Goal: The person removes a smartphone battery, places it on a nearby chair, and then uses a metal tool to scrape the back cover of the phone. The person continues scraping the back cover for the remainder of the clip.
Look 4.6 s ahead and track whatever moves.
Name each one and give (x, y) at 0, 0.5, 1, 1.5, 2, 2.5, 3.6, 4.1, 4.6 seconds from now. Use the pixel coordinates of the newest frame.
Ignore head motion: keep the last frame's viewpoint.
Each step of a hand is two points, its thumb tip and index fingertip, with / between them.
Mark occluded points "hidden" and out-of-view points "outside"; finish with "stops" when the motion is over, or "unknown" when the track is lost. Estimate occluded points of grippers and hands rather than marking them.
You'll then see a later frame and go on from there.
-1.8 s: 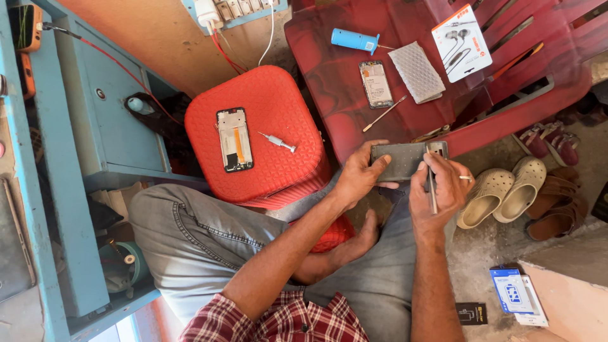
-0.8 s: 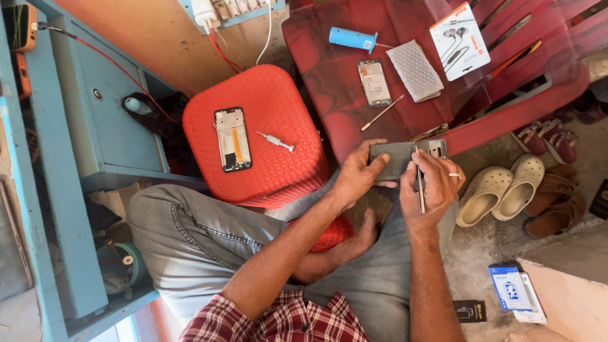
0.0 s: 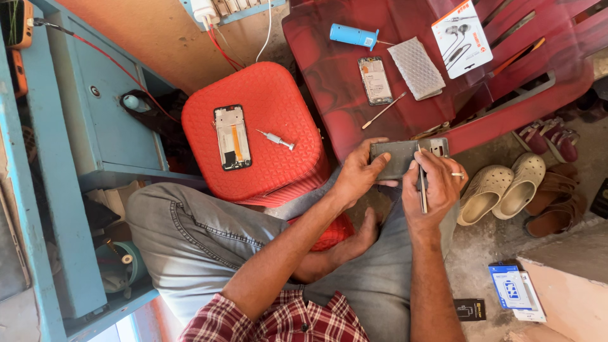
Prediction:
metal tweezers: (422, 180) (420, 180) (420, 180) (414, 181) (421, 181) (411, 181) (424, 181) (434, 180) (442, 181)
right hand: (414, 164)/(418, 154) (412, 163)/(416, 154) (411, 163)/(415, 155) (405, 164)/(408, 155) (411, 164)/(416, 155) (403, 165)/(407, 156) (414, 164)/(419, 154) (426, 159)/(432, 151) (432, 162)/(438, 152)

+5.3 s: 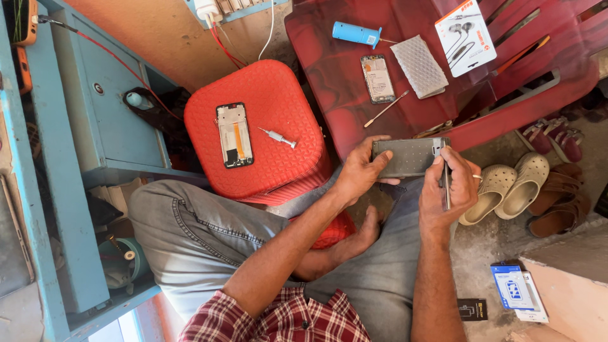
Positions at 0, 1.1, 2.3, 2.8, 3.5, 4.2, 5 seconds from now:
metal tweezers: (447, 177) (440, 179) stops

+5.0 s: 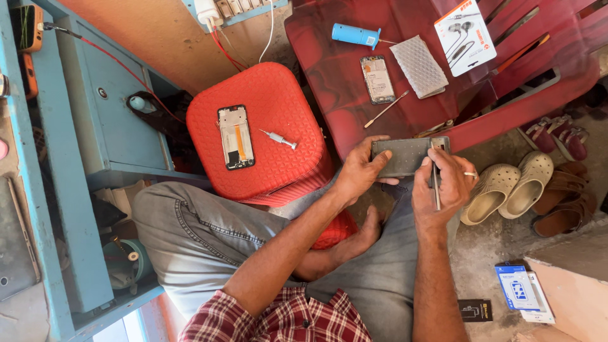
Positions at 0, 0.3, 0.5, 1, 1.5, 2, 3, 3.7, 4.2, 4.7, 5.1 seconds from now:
metal tweezers: (435, 177) (427, 177) (433, 177) (429, 176) (431, 176) (420, 177) (424, 177) (414, 177) (433, 176) (429, 177) (422, 177)
right hand: (426, 160)/(431, 150) (417, 162)/(422, 152) (424, 160)/(429, 151) (420, 161)/(426, 151) (421, 159)/(425, 149) (411, 162)/(416, 152) (414, 162)/(418, 152) (404, 162)/(408, 152) (423, 161)/(428, 151) (420, 161)/(426, 151) (414, 161)/(418, 152)

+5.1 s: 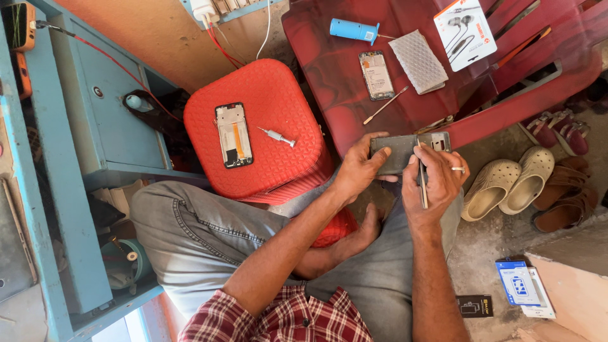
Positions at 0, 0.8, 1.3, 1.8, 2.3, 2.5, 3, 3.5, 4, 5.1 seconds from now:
right hand: (413, 157)/(417, 148) (424, 156)/(429, 146) (424, 155)/(429, 146) (423, 155)/(428, 145) (423, 155)/(428, 146) (424, 155)/(428, 146) (424, 155)/(430, 146) (423, 156)/(429, 146) (424, 156)/(430, 145) (413, 154)/(417, 146)

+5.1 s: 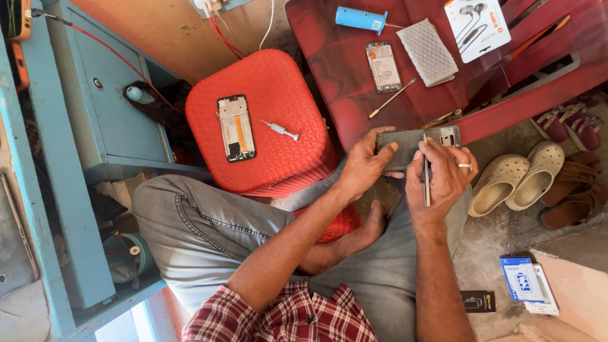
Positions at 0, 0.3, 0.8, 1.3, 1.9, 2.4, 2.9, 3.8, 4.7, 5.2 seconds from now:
metal tweezers: (426, 170) (417, 172) (409, 173) (406, 175) (405, 173) (405, 173) (406, 172) (414, 174) (415, 172) (420, 166)
right hand: (418, 152)/(423, 144) (409, 155)/(413, 147) (401, 156)/(404, 148) (400, 155)/(402, 147) (390, 156)/(392, 146) (390, 157)/(392, 147) (390, 157)/(393, 147) (401, 157)/(404, 147) (405, 153)/(409, 145) (410, 149)/(414, 141)

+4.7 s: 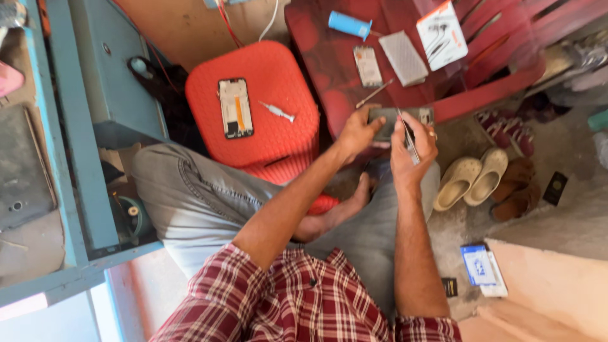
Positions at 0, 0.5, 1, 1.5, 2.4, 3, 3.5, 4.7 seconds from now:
grey phone back cover: (399, 124) (404, 121) (407, 118) (407, 118) (410, 121) (410, 117) (410, 119) (406, 121)

